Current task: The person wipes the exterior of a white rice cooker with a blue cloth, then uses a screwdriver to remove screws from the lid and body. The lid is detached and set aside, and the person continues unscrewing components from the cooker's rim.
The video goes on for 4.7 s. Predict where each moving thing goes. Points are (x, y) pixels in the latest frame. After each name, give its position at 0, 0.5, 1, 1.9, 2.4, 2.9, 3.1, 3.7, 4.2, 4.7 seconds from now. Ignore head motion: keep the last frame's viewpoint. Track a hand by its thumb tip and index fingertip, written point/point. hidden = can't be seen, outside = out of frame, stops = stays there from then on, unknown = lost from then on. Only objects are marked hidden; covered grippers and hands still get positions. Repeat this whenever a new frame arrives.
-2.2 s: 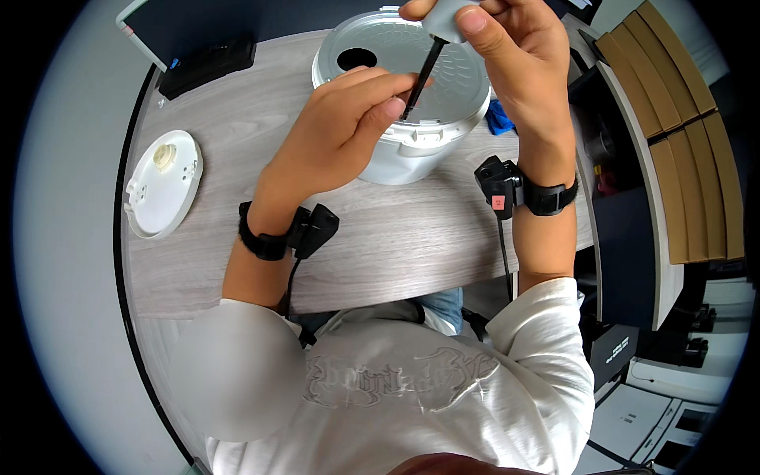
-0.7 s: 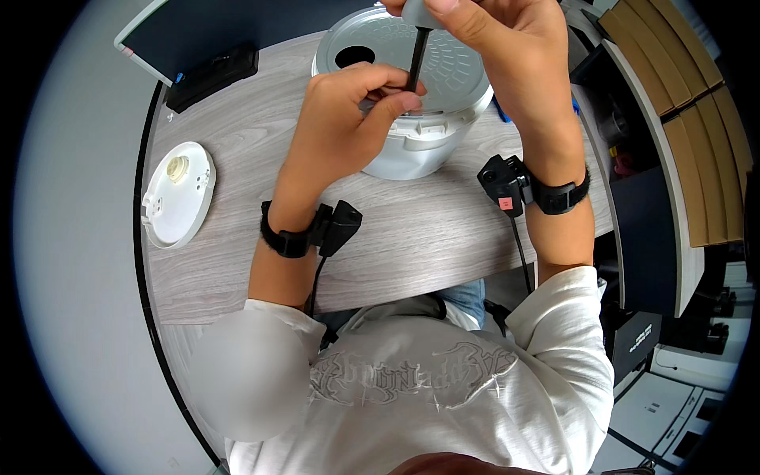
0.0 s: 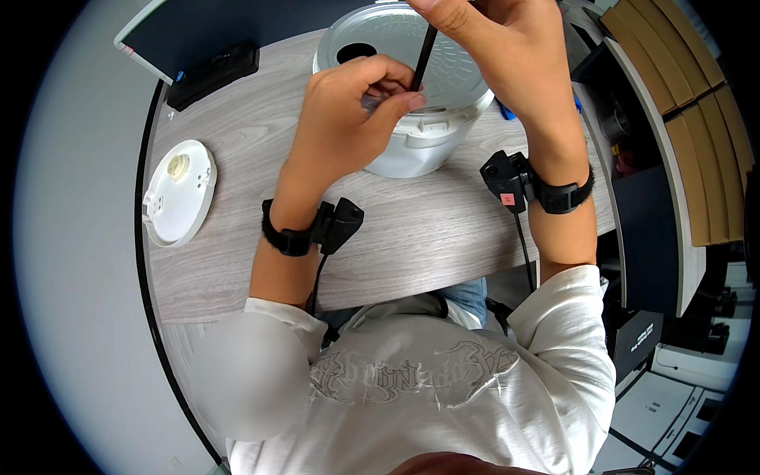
gray-handled screwdriver: (433, 23) (437, 22) (469, 14) (592, 146) (588, 157) (591, 150) (571, 146) (427, 138) (489, 133) (499, 54)
small metal screw: hidden (411, 106) (418, 95) (559, 205) (558, 208) (557, 211) (557, 211) hidden hidden hidden
small metal screw: hidden hidden hidden hidden hidden hidden hidden hidden (361, 99) (423, 109)
left hand: (414, 98)/(416, 83) (405, 114)/(421, 78) (417, 96)/(422, 69) (527, 204)/(524, 197) (530, 219)/(526, 213) (515, 223)/(528, 202) (484, 238)/(506, 214) (342, 115)/(340, 59) (368, 132)/(367, 96) (430, 130)/(431, 103)
right hand: outside outside outside (602, 137)/(617, 119) (597, 147)/(611, 129) (602, 138)/(615, 119) (579, 126)/(591, 100) (409, 142)/(415, 93) (475, 114)/(471, 73) (515, 18)/outside

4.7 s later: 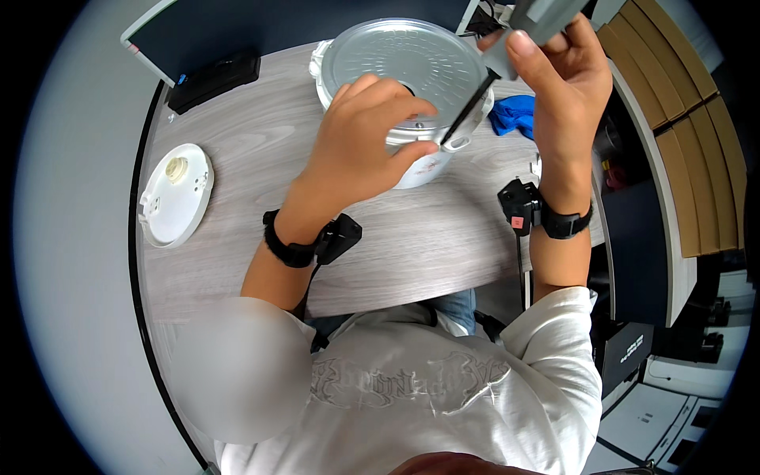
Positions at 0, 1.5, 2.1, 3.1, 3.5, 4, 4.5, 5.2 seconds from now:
gray-handled screwdriver: (494, 74) (471, 56) (467, 52) (461, 52) stops
left hand: (426, 145)/(428, 119) (410, 133)/(415, 124) (410, 131)/(412, 120) (410, 132)/(413, 115) (411, 131)/(413, 119) (404, 128)/(407, 115) stops
right hand: (511, 40)/(527, 0) (484, 19)/outside (480, 20)/outside (455, 11)/outside (456, 16)/outside (454, 25)/outside (455, 12)/outside (448, 20)/outside

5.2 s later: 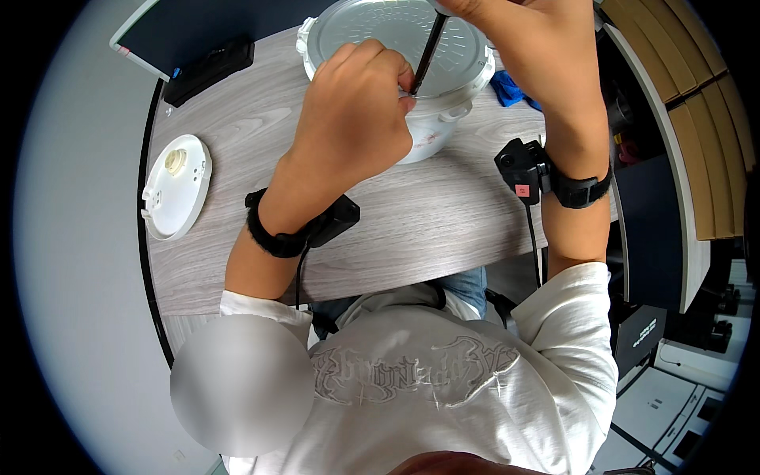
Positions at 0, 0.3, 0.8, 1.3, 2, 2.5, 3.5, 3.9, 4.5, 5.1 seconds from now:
gray-handled screwdriver: (442, 14) (439, 13) (441, 13) (428, 19) (441, 20) (437, 9) (460, 14) (566, 45) (613, 165) (605, 186)
small metal screw: (412, 95) (411, 94) (412, 95) (411, 95) (411, 94) (410, 92) (409, 78) hidden hidden hidden
left hand: (400, 98)/(397, 86) (396, 99)/(395, 86) (398, 98)/(397, 86) (401, 98)/(397, 85) (404, 97)/(398, 83) (407, 97)/(397, 83) (419, 84)/(391, 83) (446, 100)/(442, 95) (535, 193)/(536, 189) (526, 205)/(531, 204)
right hand: outside outside outside outside outside outside outside (616, 7)/outside (631, 150)/(652, 134) (622, 170)/(641, 157)

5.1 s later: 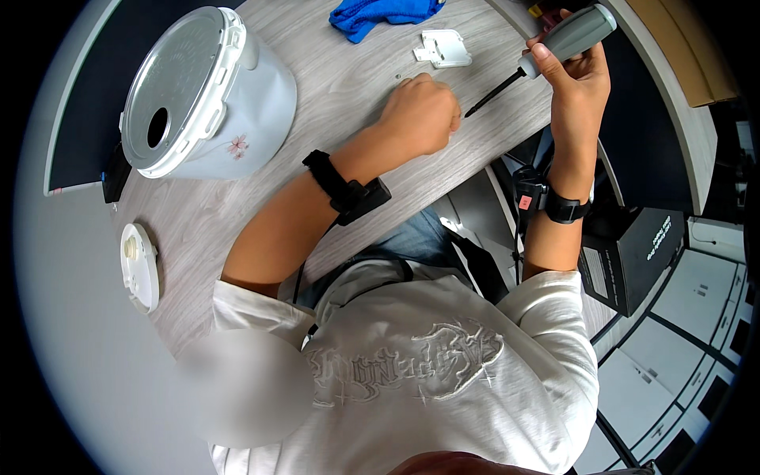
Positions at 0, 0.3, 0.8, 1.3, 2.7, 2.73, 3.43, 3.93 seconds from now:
gray-handled screwdriver: (524, 70) (520, 69) (417, 62) (343, 74) (274, 114) (274, 114) hidden hidden
round metal inner lid: (173, 88) (173, 88) (173, 88) (173, 88) (172, 83) (169, 84) (102, 261) (163, 210)
left hand: (441, 130)/(447, 126) (445, 133)/(451, 124) (383, 156)/(386, 127) (237, 177)/(225, 157) (169, 148)/(145, 127) (167, 147)/(143, 127) (92, 296)/(80, 269) (161, 249)/(146, 231)
right hand: (533, 41)/(563, 13) (531, 40)/(550, 16) (400, 30)/outside (317, 64)/(330, 28) (257, 64)/(229, 16) (251, 63)/(225, 15) (131, 221)/(117, 232) (193, 203)/(195, 200)

